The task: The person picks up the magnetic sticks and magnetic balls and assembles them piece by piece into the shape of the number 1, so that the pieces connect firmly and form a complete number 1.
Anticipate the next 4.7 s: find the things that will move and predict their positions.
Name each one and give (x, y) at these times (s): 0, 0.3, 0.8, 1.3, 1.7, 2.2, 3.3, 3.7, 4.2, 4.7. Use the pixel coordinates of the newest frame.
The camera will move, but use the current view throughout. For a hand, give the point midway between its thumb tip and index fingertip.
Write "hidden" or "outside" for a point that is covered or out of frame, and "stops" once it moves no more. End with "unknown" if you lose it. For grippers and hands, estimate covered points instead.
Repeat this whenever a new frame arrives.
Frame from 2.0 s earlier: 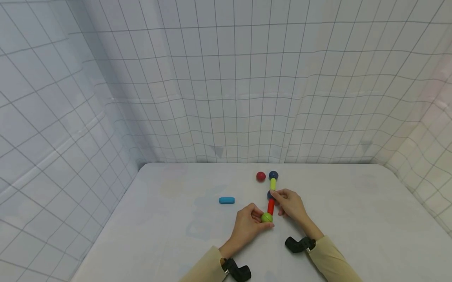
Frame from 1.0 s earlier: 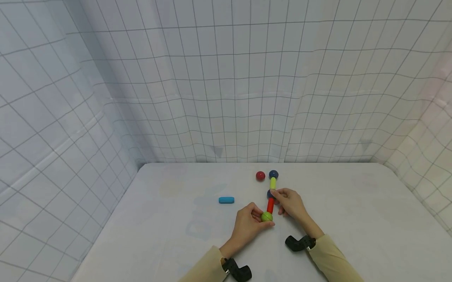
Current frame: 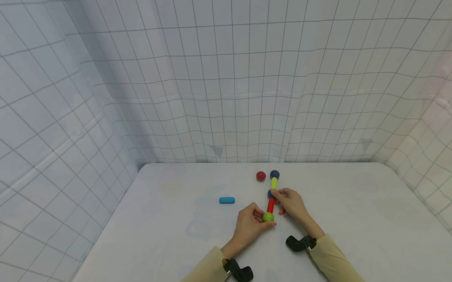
left hand: (263, 219) (262, 218) (262, 219) (263, 219) (264, 218) (264, 217) (264, 213) (263, 213) (263, 211) (245, 199)

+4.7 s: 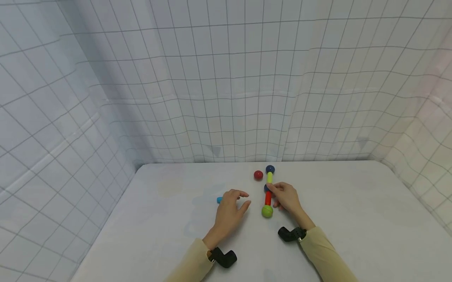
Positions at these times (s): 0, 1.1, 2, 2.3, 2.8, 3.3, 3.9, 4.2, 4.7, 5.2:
light blue magnetic stick: (220, 201) (226, 199) (228, 203) (230, 204) (237, 207) (246, 212) (252, 216) (255, 217) (258, 220) (260, 221)
left hand: (242, 199) (221, 199) (222, 203) (224, 205) (231, 208) (240, 214) (246, 217) (249, 219) (252, 221) (254, 222)

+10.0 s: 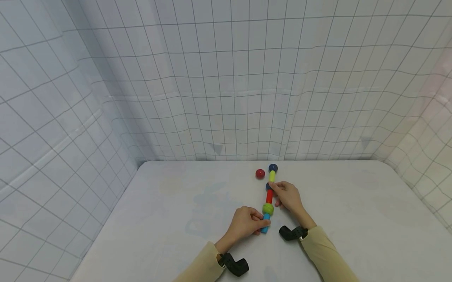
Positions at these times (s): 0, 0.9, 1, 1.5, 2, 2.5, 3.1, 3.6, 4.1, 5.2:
left hand: (260, 222) (260, 221) (260, 221) (261, 221) (261, 220) (257, 214) (244, 189) (248, 176) (253, 172) (254, 173)

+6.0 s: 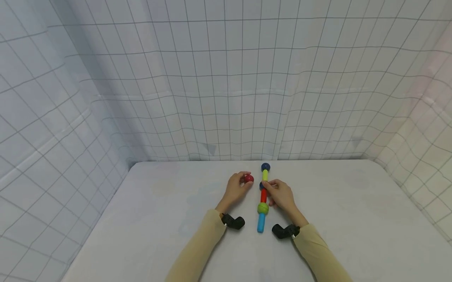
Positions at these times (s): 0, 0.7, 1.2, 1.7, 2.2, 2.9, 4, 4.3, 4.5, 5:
red magnetic ball: (249, 179) (245, 185) (245, 191) (243, 196) (242, 197) stops
left hand: (244, 178) (240, 183) (240, 189) (237, 195) (236, 196) stops
right hand: (257, 184) (257, 184) (257, 184) (258, 184) (259, 188) (260, 207) (255, 221) stops

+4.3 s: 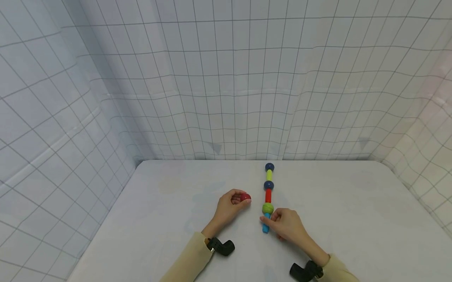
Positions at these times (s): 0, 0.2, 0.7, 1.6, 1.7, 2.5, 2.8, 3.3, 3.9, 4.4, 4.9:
red magnetic ball: (246, 198) (246, 198) (245, 198) (250, 213) (251, 215) (254, 225) stops
left hand: (240, 197) (240, 197) (241, 198) (245, 213) (246, 215) (249, 227) stops

